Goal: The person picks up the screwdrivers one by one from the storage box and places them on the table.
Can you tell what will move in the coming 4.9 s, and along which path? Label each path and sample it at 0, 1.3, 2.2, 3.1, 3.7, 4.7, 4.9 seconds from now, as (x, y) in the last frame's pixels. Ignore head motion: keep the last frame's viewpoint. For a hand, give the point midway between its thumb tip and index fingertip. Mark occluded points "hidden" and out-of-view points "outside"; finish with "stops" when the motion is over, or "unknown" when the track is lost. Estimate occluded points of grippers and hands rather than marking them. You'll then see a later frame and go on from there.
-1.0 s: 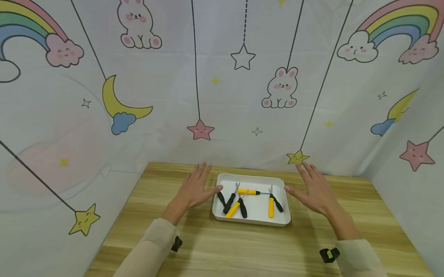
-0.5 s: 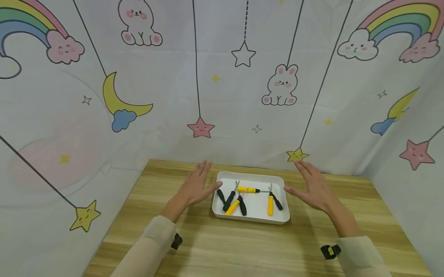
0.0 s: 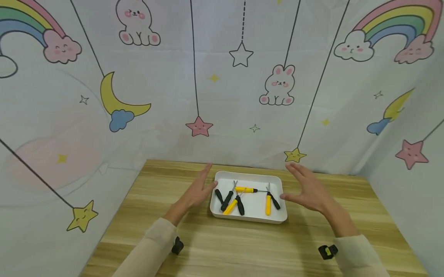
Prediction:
left hand: (211, 172) (212, 179) stops
right hand: (278, 179) (267, 191) (264, 195) (262, 199) (261, 202) (266, 205) (266, 204)

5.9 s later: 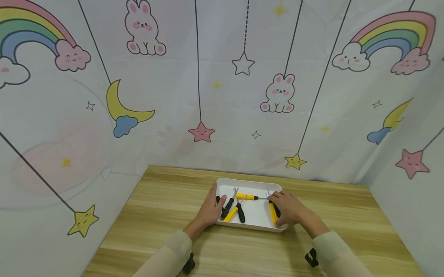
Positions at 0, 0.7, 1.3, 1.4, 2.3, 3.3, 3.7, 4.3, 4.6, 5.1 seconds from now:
yellow-handled screwdriver: (273, 210) (270, 206) (268, 203) (268, 202) (270, 199) (279, 199) (282, 199) (286, 199) (288, 200) (290, 201)
right hand: (266, 210) (263, 206) (261, 202) (261, 202) (264, 198) (271, 199) (275, 199) (279, 199) (280, 199) (282, 200)

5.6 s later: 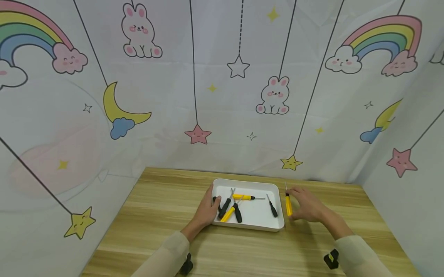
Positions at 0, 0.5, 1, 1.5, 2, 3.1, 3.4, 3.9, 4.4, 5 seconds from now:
yellow-handled screwdriver: (289, 204) (289, 207) (288, 210) (288, 212) (288, 213) (289, 218) stops
right hand: (281, 203) (282, 207) (281, 210) (282, 213) (282, 213) (284, 209) (283, 204) (281, 201) (277, 200) (271, 199)

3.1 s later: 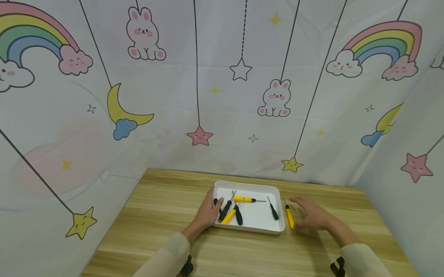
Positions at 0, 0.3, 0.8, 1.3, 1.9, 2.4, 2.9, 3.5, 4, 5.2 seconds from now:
right hand: (285, 211) (284, 207) (282, 204) (278, 203) (272, 201) (269, 203) (267, 205) (266, 207) (267, 209) (266, 212)

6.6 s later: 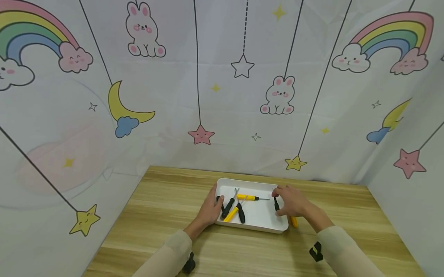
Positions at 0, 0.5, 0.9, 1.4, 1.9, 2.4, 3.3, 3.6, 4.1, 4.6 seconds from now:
small black screwdriver: (276, 204) (277, 202) (278, 201) (280, 200) (284, 200) (288, 201) (296, 204) (300, 206) (301, 209) (300, 212)
right hand: (268, 204) (269, 202) (270, 202) (272, 200) (276, 200) (279, 201) (288, 206) (291, 207) (293, 210) (292, 213)

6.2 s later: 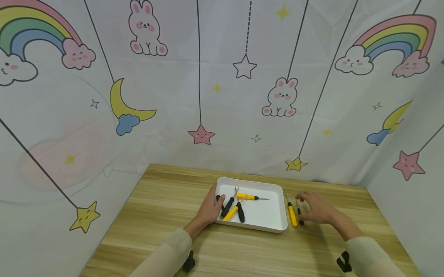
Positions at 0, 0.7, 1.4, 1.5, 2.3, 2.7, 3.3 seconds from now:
right hand: (291, 207) (283, 199) (271, 196) (268, 195) (254, 195) (252, 198) (252, 199)

